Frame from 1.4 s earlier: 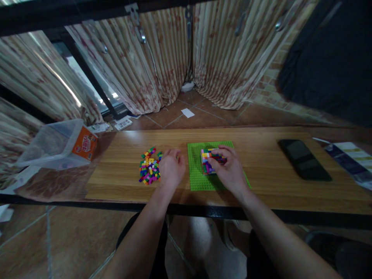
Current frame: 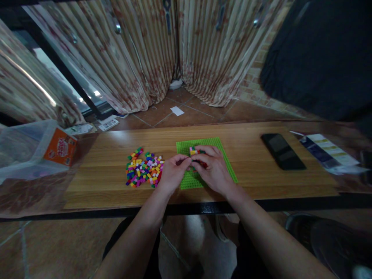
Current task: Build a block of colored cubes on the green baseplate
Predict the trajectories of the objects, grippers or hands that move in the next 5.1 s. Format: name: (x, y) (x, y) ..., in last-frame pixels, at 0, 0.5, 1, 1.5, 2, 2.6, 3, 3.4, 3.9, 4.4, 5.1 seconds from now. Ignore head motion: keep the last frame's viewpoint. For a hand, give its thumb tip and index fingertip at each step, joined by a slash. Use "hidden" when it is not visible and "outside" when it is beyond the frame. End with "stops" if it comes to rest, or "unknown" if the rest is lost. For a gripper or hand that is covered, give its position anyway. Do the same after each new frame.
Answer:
small dark green brick: hidden hidden hidden hidden hidden hidden hidden (178, 155) (188, 158) (190, 157) (183, 159)
left hand: (191, 160)/(192, 162) (192, 161)/(193, 166) (191, 160)/(192, 164) (191, 159)/(192, 164) (182, 156)/(186, 159) (148, 157)/(150, 156) (149, 157)/(152, 156) (178, 159)/(178, 155) (192, 164)/(189, 151) (192, 162)/(191, 159) (185, 162)/(186, 162)
right hand: (192, 162)/(189, 162) (195, 161)/(190, 160) (197, 159)/(193, 157) (198, 159)/(193, 157) (197, 158)/(194, 157) (199, 156)/(195, 157) (198, 156)/(195, 157) (192, 158)/(186, 155) (192, 158)/(187, 158) (192, 158)/(190, 157) (200, 160)/(196, 161)

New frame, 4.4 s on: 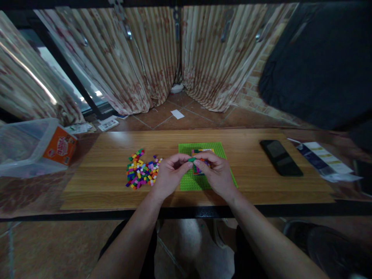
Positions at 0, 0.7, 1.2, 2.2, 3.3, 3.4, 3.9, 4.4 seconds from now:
small dark green brick: (192, 160) (185, 162) (195, 167) (196, 167) (194, 166) (194, 166) hidden hidden
left hand: (194, 165)/(193, 162) (187, 165)/(187, 164) (194, 171)/(198, 170) (195, 170)/(198, 168) (189, 166)/(192, 166) (187, 166)/(192, 166) (189, 169)/(197, 169) (190, 170)/(196, 167)

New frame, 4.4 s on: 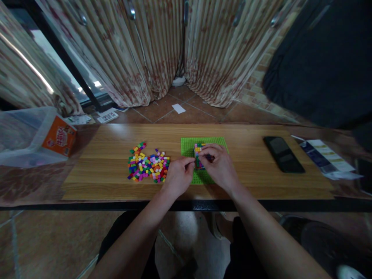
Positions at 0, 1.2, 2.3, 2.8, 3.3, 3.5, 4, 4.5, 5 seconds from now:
small green brick: hidden hidden (197, 160) (190, 156) (198, 157) stops
left hand: (193, 164)/(199, 161) (193, 164)/(197, 166) (198, 163)/(197, 152) (190, 159)/(193, 155) (197, 162)/(199, 157) (197, 162)/(199, 157) (197, 161)/(198, 155) (183, 152)/(183, 148) (154, 161)/(158, 157)
right hand: (201, 155)/(198, 157) (201, 155)/(196, 157) (199, 160)/(195, 161) (202, 161)/(198, 163) (203, 161)/(201, 159) (205, 159)/(202, 159) (205, 159)/(201, 158) (213, 152)/(212, 146) (204, 154)/(207, 146)

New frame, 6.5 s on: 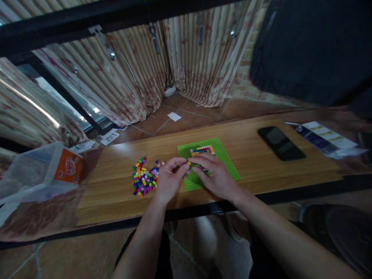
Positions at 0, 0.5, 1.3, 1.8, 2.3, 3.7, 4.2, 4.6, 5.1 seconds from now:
small lime-yellow brick: (189, 164) (192, 163) (193, 168) (198, 170) (198, 169) (197, 166) (197, 165) (197, 165) hidden
left hand: (191, 166)/(189, 163) (196, 169)/(191, 165) (192, 171)/(194, 170) (196, 174)/(200, 170) (197, 174)/(200, 170) (194, 172)/(194, 165) (196, 171)/(195, 161) stops
right hand: (195, 168)/(186, 163) (195, 168)/(188, 168) (199, 168)/(194, 169) (201, 166)/(198, 167) (202, 164)/(199, 165) (203, 162)/(200, 165) (203, 163)/(200, 164) (203, 164)/(200, 166) (200, 164)/(199, 166)

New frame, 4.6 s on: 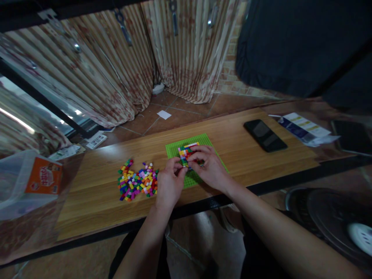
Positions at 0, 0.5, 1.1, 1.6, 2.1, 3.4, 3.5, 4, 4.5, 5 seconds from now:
green baseplate with multicolored brick block: (194, 160) (194, 160) (194, 160) (194, 160) (193, 162) (186, 172) (187, 170) (188, 170) stops
left hand: (185, 169)/(183, 160) (184, 168)/(183, 160) (183, 169)/(183, 159) (185, 171)/(181, 156) (188, 169)/(184, 156) (167, 159)/(170, 152) (168, 158)/(171, 152) (172, 159)/(174, 153) (175, 159)/(176, 153) (121, 166)/(120, 160)
right hand: (190, 162)/(187, 164) (188, 163)/(186, 165) (188, 163)/(186, 164) (195, 149)/(194, 147) (194, 147)/(193, 142) (192, 145)/(187, 144) (194, 144)/(188, 144) (191, 148)/(189, 144) (189, 151)/(188, 142) (188, 147)/(189, 144)

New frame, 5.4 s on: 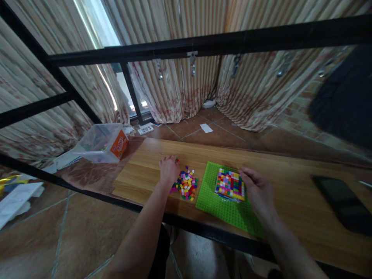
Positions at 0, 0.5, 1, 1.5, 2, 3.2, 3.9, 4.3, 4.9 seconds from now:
small red brick: hidden (216, 170) (228, 170) (229, 171) (237, 165) hidden hidden hidden hidden
small bright green brick: hidden (217, 175) (227, 176) (225, 173) (211, 169) (216, 167) (220, 167) (226, 165) (223, 168)
left hand: (176, 162)/(179, 157) (215, 173)/(217, 168) (228, 172)/(228, 171) (229, 176)/(230, 179) (217, 171)/(215, 172) (219, 169)/(219, 169) (221, 171)/(223, 171) (219, 171)/(221, 172) (216, 172)/(220, 168)
right hand: (240, 173)/(238, 170) (232, 173)/(228, 166) (230, 173)/(224, 170) (230, 172)/(225, 172) (238, 166)/(233, 165) (223, 168)/(217, 170) (224, 167)/(218, 167) (229, 166)/(224, 166) (226, 168)/(221, 168)

